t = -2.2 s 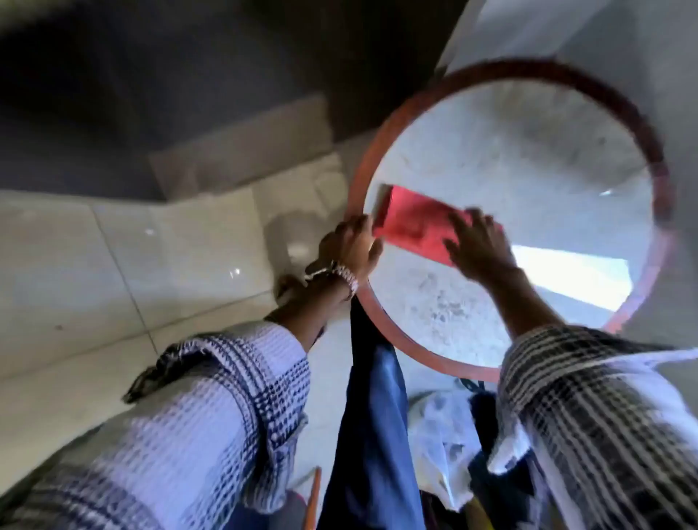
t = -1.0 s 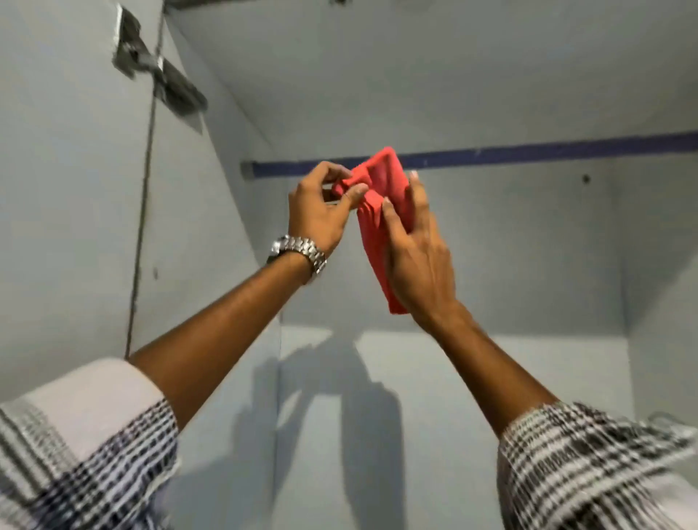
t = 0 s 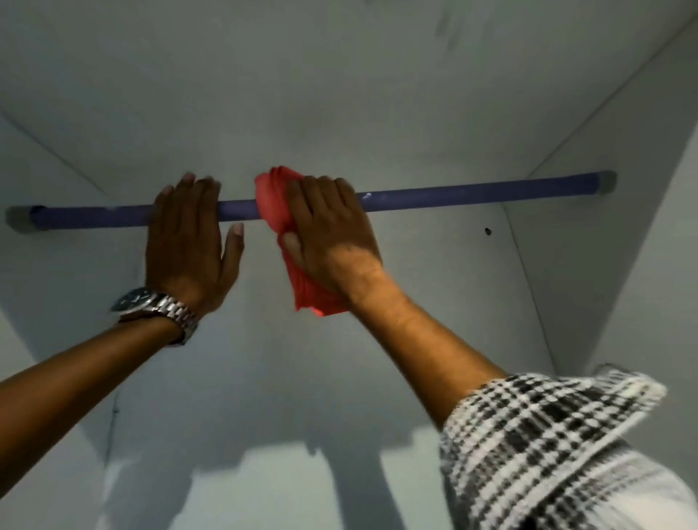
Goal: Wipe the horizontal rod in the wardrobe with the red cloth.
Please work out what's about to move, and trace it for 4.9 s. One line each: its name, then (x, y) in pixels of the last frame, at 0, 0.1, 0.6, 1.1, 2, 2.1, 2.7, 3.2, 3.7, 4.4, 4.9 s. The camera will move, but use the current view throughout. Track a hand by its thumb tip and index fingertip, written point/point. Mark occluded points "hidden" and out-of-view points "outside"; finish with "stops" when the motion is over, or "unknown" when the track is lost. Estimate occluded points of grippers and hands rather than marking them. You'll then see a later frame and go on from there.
red cloth: (300, 243) (358, 238) (552, 227) (417, 236) (231, 267) (291, 257) (396, 216) (559, 214) (383, 248) (147, 264) (198, 254)
left hand: (232, 221)/(206, 180) (284, 217)/(257, 180) (504, 227)/(473, 181) (337, 237)/(323, 176) (76, 269)/(63, 209) (82, 273)/(63, 211) (282, 249)/(251, 193) (379, 233)/(351, 192) (277, 247)/(267, 200) (17, 250)/(53, 201) (134, 249)/(139, 262)
right hand: (294, 232)/(302, 184) (354, 229)/(362, 182) (547, 205)/(565, 182) (433, 220)/(446, 182) (169, 210)/(211, 200) (230, 189)/(280, 205) (373, 191)/(389, 185) (534, 167)/(545, 181) (372, 178)/(391, 190) (116, 219)/(170, 212) (180, 294)/(231, 192)

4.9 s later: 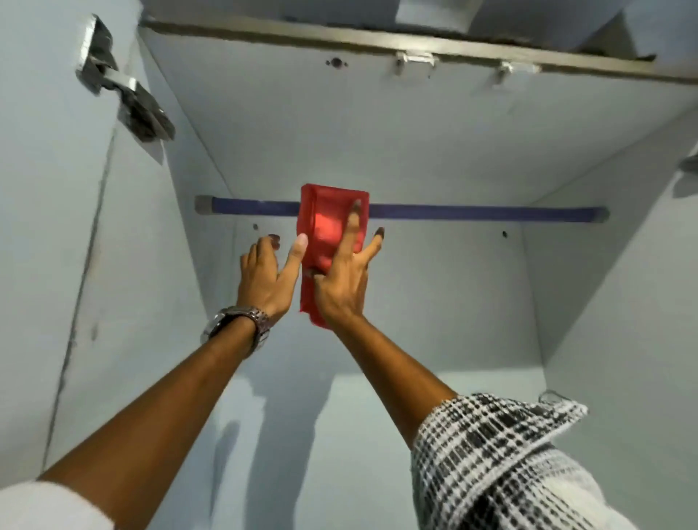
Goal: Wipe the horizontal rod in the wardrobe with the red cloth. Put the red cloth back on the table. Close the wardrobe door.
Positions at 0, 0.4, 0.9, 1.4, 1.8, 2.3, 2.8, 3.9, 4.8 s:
red cloth: (329, 243) outside hidden hidden hidden hidden hidden hidden hidden
left-hinged wardrobe door with black handle: (46, 240) (46, 240) (46, 240) (46, 240) (46, 240) (46, 240) (46, 240) (46, 240) outside
left hand: (302, 238)/(285, 243) outside unknown
right hand: (310, 267)/(358, 204) outside unknown

